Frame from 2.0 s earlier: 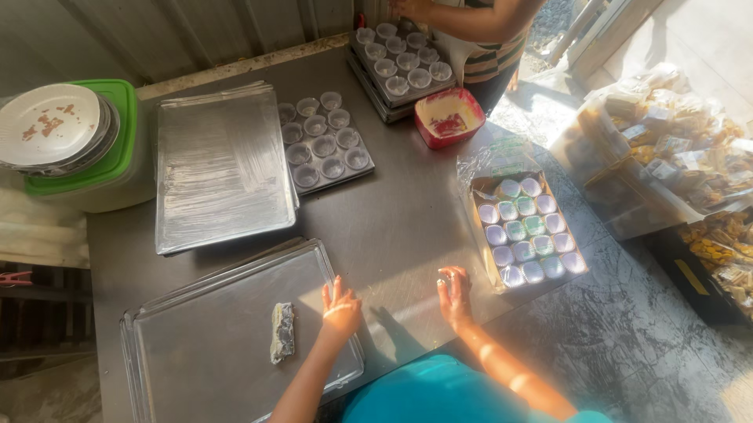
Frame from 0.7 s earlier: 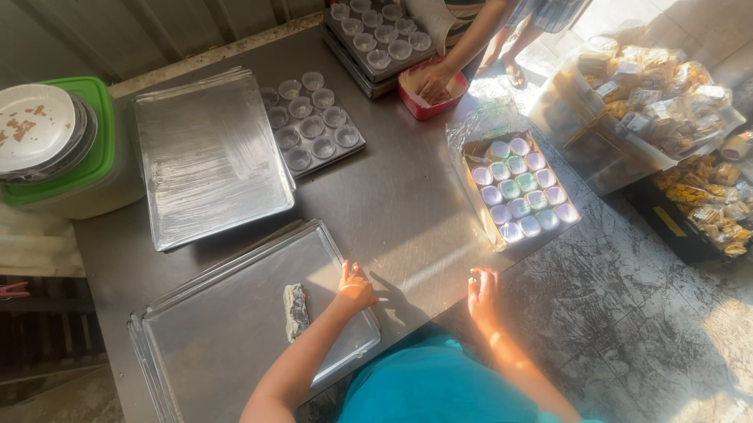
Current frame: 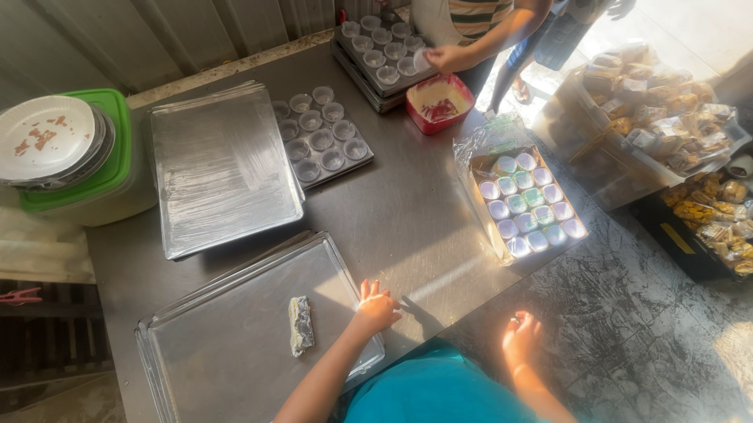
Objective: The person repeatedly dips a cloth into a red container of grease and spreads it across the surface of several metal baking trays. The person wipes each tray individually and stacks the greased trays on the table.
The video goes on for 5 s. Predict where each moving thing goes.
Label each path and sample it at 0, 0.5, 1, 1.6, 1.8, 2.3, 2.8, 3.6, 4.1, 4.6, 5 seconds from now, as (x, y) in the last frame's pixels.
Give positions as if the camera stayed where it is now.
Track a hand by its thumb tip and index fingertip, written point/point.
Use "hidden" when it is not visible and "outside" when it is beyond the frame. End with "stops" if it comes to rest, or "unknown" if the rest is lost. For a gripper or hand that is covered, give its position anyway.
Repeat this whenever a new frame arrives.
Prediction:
left hand: (400, 318)/(399, 309) (407, 318)/(407, 309) (394, 316)/(397, 307) (301, 343)/(311, 334) (286, 346)/(294, 336) (286, 348)/(292, 336) (284, 351)/(291, 339) (288, 355)/(294, 345) (293, 358)/(299, 348) (294, 359)/(301, 349) (298, 362)/(306, 353)
right hand: (514, 319)/(521, 312) (501, 282)/(507, 273) (461, 304)/(460, 295) (373, 326)/(377, 314) (366, 321)/(367, 313) (366, 325)/(364, 317) (334, 329)/(333, 324) (344, 327)/(339, 321) (341, 324)/(337, 313) (345, 327)/(339, 316) (347, 326)/(343, 317)

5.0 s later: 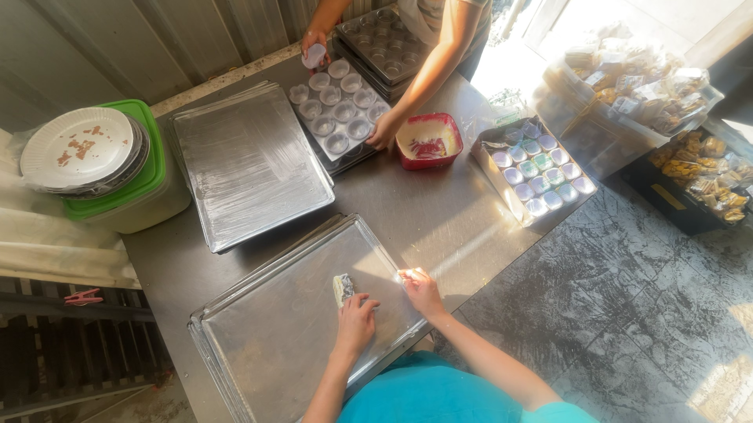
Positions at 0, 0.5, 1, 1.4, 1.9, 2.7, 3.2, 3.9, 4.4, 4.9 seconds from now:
left hand: (371, 314)/(378, 304) (370, 315)/(376, 305) (370, 315)/(378, 305) (371, 314)/(379, 305) (371, 316)/(380, 306) (372, 316)/(382, 306) (373, 319)/(383, 309) (372, 321)/(383, 310) (368, 319)/(379, 305) (294, 336)/(290, 313)
right hand: (407, 278)/(402, 272) (405, 281)/(399, 273) (406, 281)/(400, 273) (406, 282)/(401, 273) (408, 282)/(403, 274) (409, 284)/(404, 275) (409, 288)/(404, 278) (408, 288)/(403, 278) (409, 289)/(401, 278) (396, 288)/(388, 278)

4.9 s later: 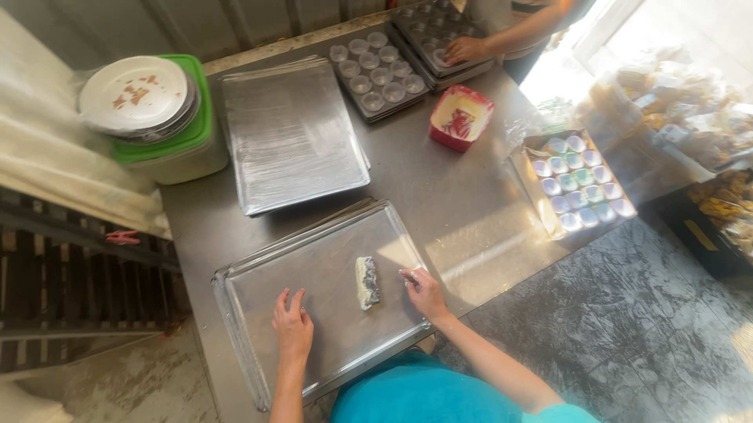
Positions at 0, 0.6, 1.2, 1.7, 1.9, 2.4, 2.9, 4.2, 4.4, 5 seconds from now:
grease-covered cloth: (367, 282) (367, 282) (364, 287) (349, 293) (352, 277) (234, 292) (211, 316) (268, 379) (262, 325) (263, 331)
flat metal baking tray: (328, 298) (328, 298) (328, 298) (328, 298) (328, 298) (328, 298) (302, 296) (308, 294) (314, 293) (315, 294)
left hand: (302, 312)/(302, 289) (306, 347)/(297, 325) (333, 321)/(334, 299) (321, 322)/(325, 300) (308, 317)/(306, 295) (286, 396)/(270, 418) (300, 376)/(303, 374) (312, 374)/(305, 372) (315, 374)/(309, 374) (317, 378)/(311, 373)
right hand: (409, 281)/(403, 270) (398, 257)/(398, 240) (366, 288)/(377, 270) (355, 294)/(357, 265) (367, 279)/(360, 265) (270, 278)/(252, 270) (252, 304)/(235, 292) (315, 353)/(308, 347) (307, 312)/(297, 301) (306, 321)/(296, 312)

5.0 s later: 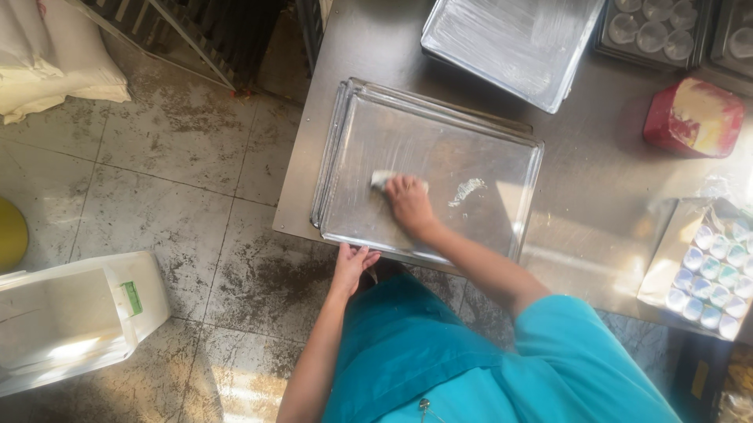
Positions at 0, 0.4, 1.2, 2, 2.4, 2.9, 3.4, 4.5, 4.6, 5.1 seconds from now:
grease-covered cloth: (391, 181) (422, 160) (504, 137) (469, 174) (467, 206) (506, 143) (474, 257) (397, 245) (406, 188) (371, 220)
left hand: (366, 247)/(362, 239) (377, 251)/(371, 248) (391, 254)/(388, 255) (401, 252)/(394, 249) (401, 253)/(392, 250) (399, 252)/(391, 251) (398, 246)/(389, 245) (384, 246)/(383, 244) stops
right hand: (396, 197)/(394, 182) (437, 183)/(433, 165) (500, 156)/(506, 137) (483, 191)/(480, 177) (478, 221)/(474, 209) (516, 158)/(506, 142) (490, 264)/(483, 258) (411, 247)/(408, 235) (420, 199)/(416, 187) (381, 224)/(377, 202)

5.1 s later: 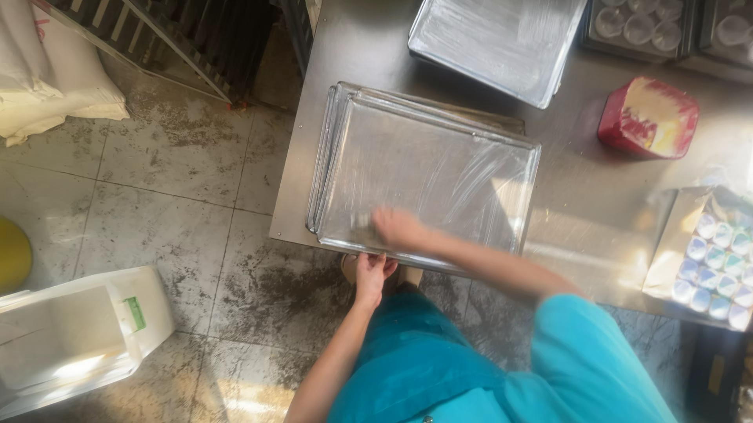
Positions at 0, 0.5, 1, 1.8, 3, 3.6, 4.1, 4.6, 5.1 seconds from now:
grease-covered cloth: (369, 226) (343, 227) (492, 229) (638, 310) (594, 288) (616, 243) (572, 250) (543, 238) (550, 248)
flat metal baking tray: (428, 186) (433, 190) (427, 190) (505, 218) outside outside outside stops
left hand: (382, 252)/(380, 248) (386, 256)/(383, 250) (385, 256)/(384, 253) (433, 263)/(442, 266) (578, 115)/(584, 95) (534, 96)/(565, 76) (510, 234)/(526, 226) (474, 240)/(485, 234) (479, 256)/(488, 252)
right hand: (379, 229)/(375, 208) (355, 234)/(351, 222) (491, 244)/(500, 238) (639, 312)/(653, 300) (603, 293)/(596, 292) (619, 245)/(616, 235) (578, 249)/(572, 239) (545, 240)/(544, 232) (555, 249)/(551, 239)

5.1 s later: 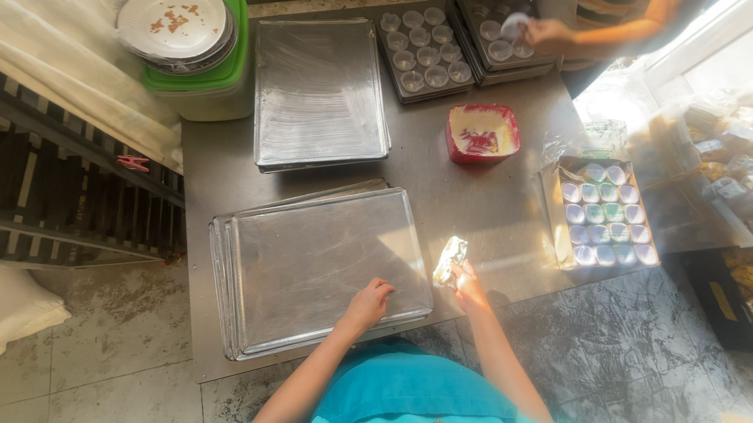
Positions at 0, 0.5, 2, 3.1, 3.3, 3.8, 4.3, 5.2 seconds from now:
grease-covered cloth: (449, 261) (454, 266) (452, 266) (449, 269) (450, 269) (448, 269) (453, 266) (501, 196)
left hand: (385, 298)/(392, 291) (386, 295)/(393, 287) (388, 300)/(398, 294) (389, 300)/(399, 296) (390, 300)/(399, 296) (389, 301)/(399, 297) (393, 293)/(403, 290) (459, 140)/(452, 135)
right hand: (451, 261)/(448, 253) (455, 266)/(457, 257) (454, 268)/(459, 261) (450, 269)/(447, 261) (450, 269)/(448, 261) (448, 270)/(446, 261) (454, 264)/(452, 257) (505, 198)/(501, 189)

